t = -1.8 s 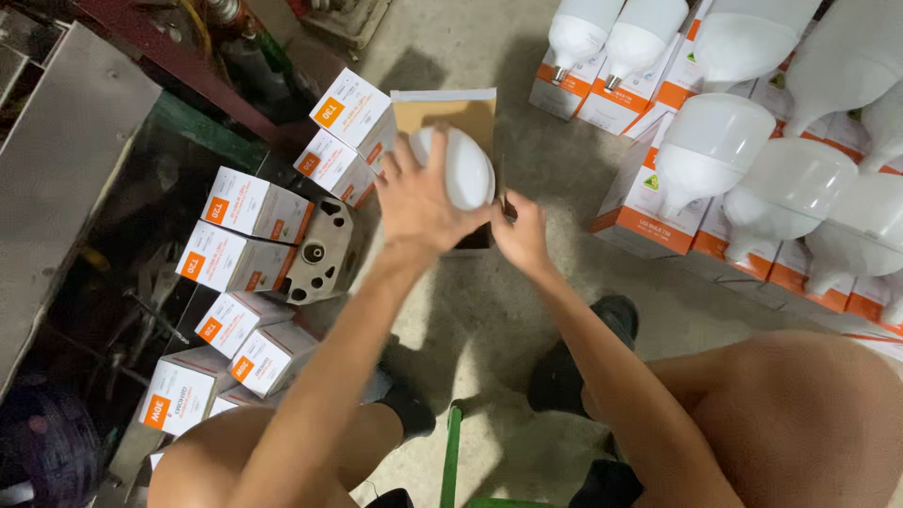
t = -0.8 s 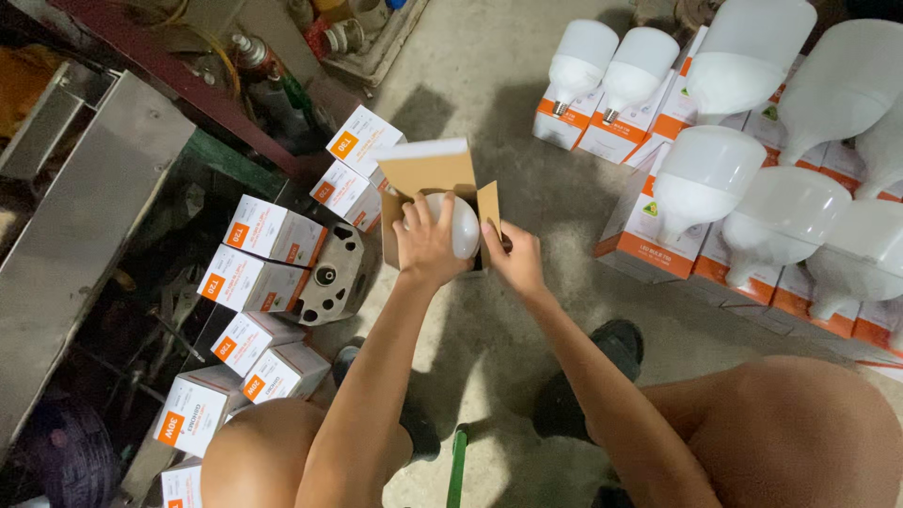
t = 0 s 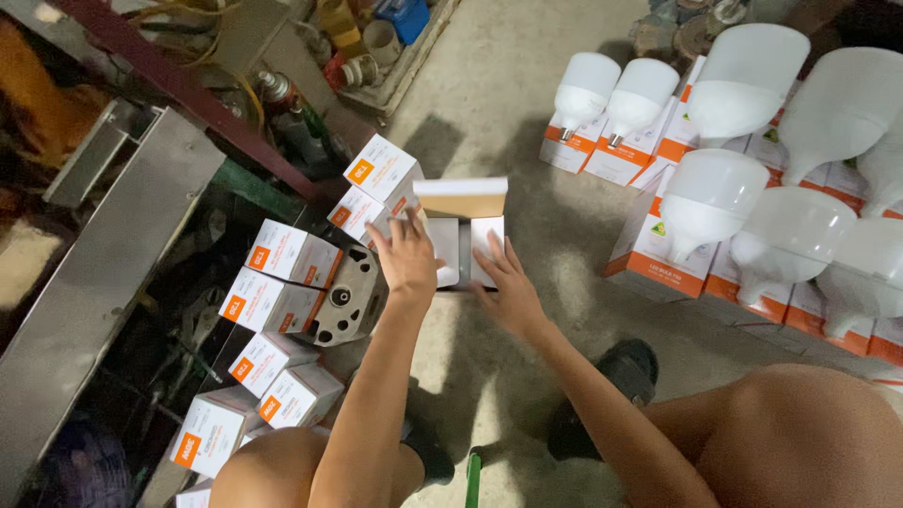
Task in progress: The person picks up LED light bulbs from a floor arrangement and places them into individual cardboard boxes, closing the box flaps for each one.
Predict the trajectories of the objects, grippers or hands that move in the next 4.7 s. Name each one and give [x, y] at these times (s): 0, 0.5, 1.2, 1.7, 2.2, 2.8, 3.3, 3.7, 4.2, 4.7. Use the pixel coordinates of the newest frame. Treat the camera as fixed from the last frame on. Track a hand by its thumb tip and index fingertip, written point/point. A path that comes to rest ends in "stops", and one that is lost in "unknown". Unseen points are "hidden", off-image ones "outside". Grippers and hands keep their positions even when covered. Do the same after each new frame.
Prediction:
white and orange T50 box: [461, 247] [470, 252] [464, 245] [462, 246] [426, 242] [393, 243] stops
large white LED bulb: [710, 199] [710, 199] [710, 199] [710, 199] [710, 199] [710, 199] [710, 199] [698, 163] [761, 194] [758, 207]
white and orange T50 box: [660, 246] [660, 246] [660, 246] [660, 246] [660, 246] [660, 246] [660, 246] [660, 246] [660, 246] [619, 221]
left hand: [441, 264]/[404, 209] [466, 267]/[442, 222] [445, 275]/[472, 237] [457, 293]/[478, 238] [446, 295]/[414, 203] [503, 255]/[501, 198] [626, 234]/[595, 204] [680, 215]/[598, 168] [680, 242]/[657, 184] [613, 263]/[612, 228]
right hand: [473, 282]/[474, 250] [475, 294]/[478, 247] [477, 278]/[501, 220] [484, 276]/[499, 237] [471, 278]/[475, 232] [525, 240]/[532, 215] [690, 249]/[682, 242] [705, 238]/[696, 230] [727, 230]/[719, 215] [725, 236]/[721, 227]

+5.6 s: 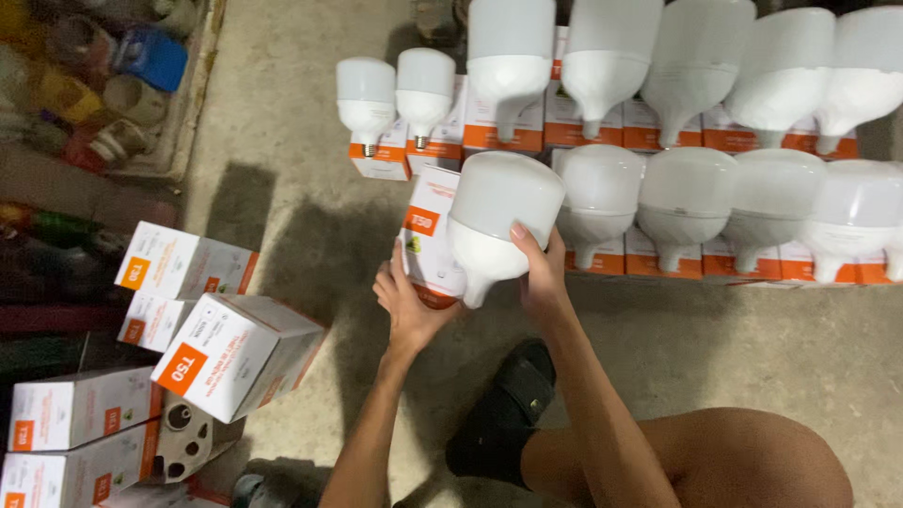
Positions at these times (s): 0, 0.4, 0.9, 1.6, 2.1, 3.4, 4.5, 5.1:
large white LED bulb: [502, 220] [457, 228] [446, 242] [479, 216] [412, 284] [388, 427] [379, 395] [389, 399]
white and orange T50 box: [436, 233] [394, 253] [355, 252] [400, 264] [395, 289] [394, 296] [388, 299] [374, 320]
left hand: [467, 317]/[396, 251] [434, 316]/[354, 290] [412, 289]/[337, 264] [468, 368]/[444, 324] [401, 360]/[383, 334] [421, 444]/[398, 335] [418, 430]/[389, 332] [422, 425]/[388, 336]
right hand: [518, 231]/[515, 212] [484, 235]/[485, 211] [481, 240]/[485, 210] [506, 226]/[522, 188] [431, 289]/[458, 207] [419, 326]/[444, 272] [424, 341]/[395, 260] [400, 302]/[391, 223]

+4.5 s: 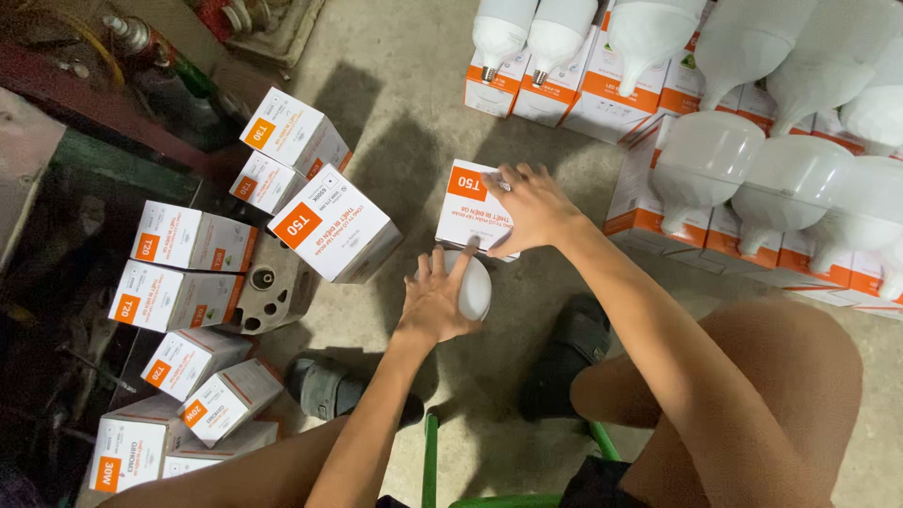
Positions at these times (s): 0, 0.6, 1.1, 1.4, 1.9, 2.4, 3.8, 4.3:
large white LED bulb: [460, 288] [466, 294] [467, 299] [454, 283] [465, 200] [433, 185] [464, 210] hidden
white and orange T50 box: [480, 210] [479, 216] [478, 203] [491, 199] [462, 206] [461, 201] [469, 201] [469, 204]
left hand: [477, 334]/[473, 241] [482, 331]/[469, 245] [484, 330]/[467, 248] [453, 296]/[441, 223] [499, 239]/[451, 147] [472, 226]/[425, 132] [424, 188]/[395, 139] [468, 186]/[375, 124]
right hand: [497, 259]/[490, 178] [505, 208]/[510, 135] [477, 219]/[521, 139] [498, 225]/[528, 144] [506, 203]/[499, 192] [504, 208]/[502, 207] [479, 237]/[494, 181] [487, 239]/[488, 195]

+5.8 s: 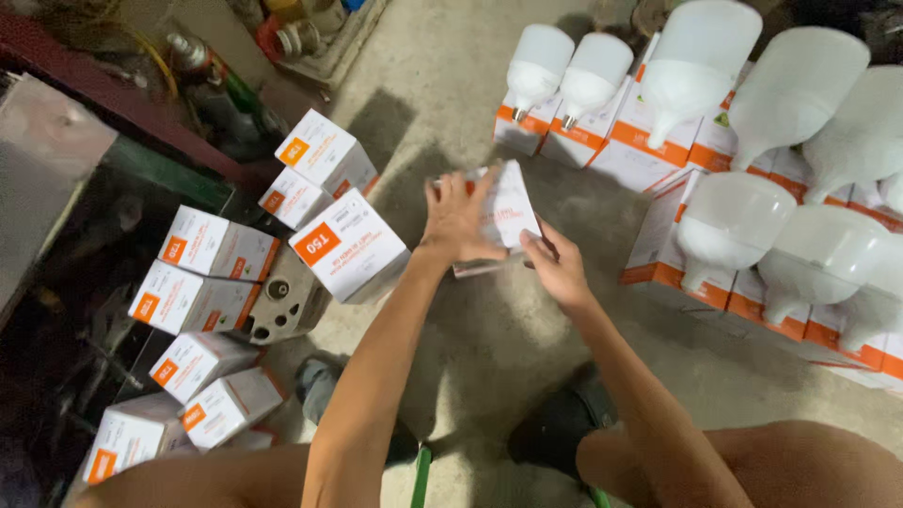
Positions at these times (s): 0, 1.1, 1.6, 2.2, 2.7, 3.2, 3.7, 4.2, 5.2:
white and orange T50 box: [490, 216] [389, 177] stops
small white LED bulb: [539, 65] [539, 65] [541, 88] [587, 121] [594, 123] [594, 130] [514, 185] [469, 236] [489, 290]
small white and orange T30 box: [522, 126] [522, 126] [522, 126] [534, 89] [509, 100] [496, 194] [491, 165] [491, 165] [503, 229]
left hand: [496, 263]/[493, 167] [525, 120]/[498, 102] [524, 125]/[510, 123] [538, 142]/[525, 106] [525, 160]/[480, 111] [501, 236]/[458, 225] [484, 212]/[460, 188] [488, 249]/[467, 202] [505, 304]/[490, 252]
right hand: [519, 241]/[523, 216] [555, 149]/[547, 147] [557, 142]/[557, 139] [581, 134]/[573, 136] [584, 141]/[584, 135] [585, 149]/[587, 139] [503, 220]/[524, 185] [511, 281]/[486, 204] [510, 270]/[507, 210]

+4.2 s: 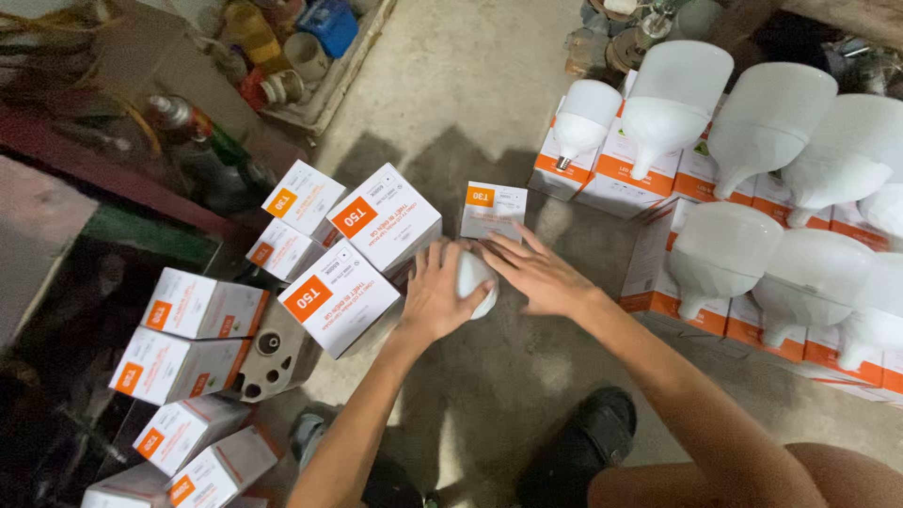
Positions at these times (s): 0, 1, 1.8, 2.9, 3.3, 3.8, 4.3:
small white LED bulb: [473, 282] [495, 333] [490, 344] [492, 344] [495, 347] [474, 283] [453, 274]
small white and orange T30 box: [494, 212] [507, 273] [510, 275] [523, 275] [515, 284] [506, 282] [490, 279]
left hand: [492, 292]/[467, 246] [512, 345]/[492, 293] [509, 352]/[499, 296] [509, 358]/[498, 305] [509, 350]/[484, 292] [491, 287]/[447, 251] [480, 280]/[445, 245]
right hand: [517, 321]/[486, 247] [514, 309]/[507, 249] [519, 310]/[526, 262] [581, 226]/[552, 247] [511, 302]/[531, 260] [517, 292]/[523, 270] [504, 291]/[513, 297]

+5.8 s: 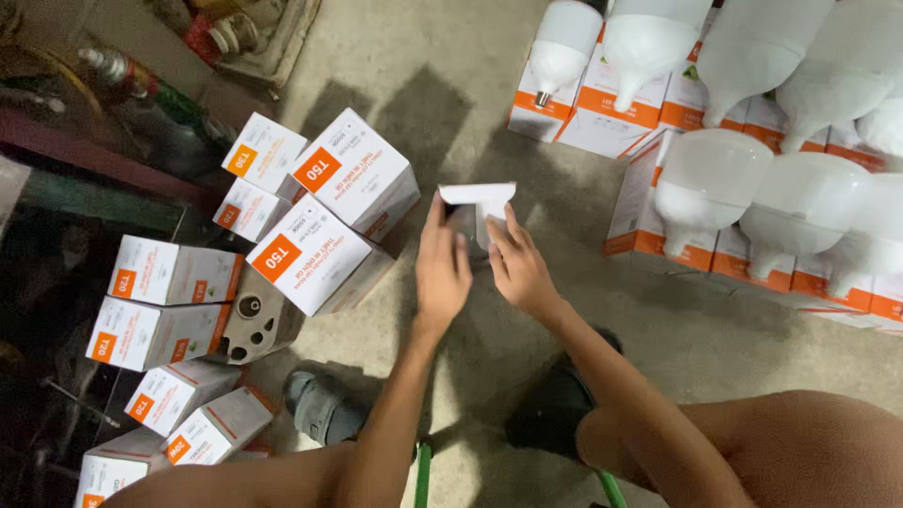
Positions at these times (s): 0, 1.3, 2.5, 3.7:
small white and orange T30 box: [474, 223] [478, 233] [472, 237] [199, 296]
left hand: [466, 239]/[465, 224] [481, 275]/[491, 242] [484, 283]/[461, 204] [263, 333]/[173, 271]
right hand: [488, 249]/[490, 217] [497, 270]/[505, 205] [492, 259]/[494, 209] [300, 298]/[295, 292]

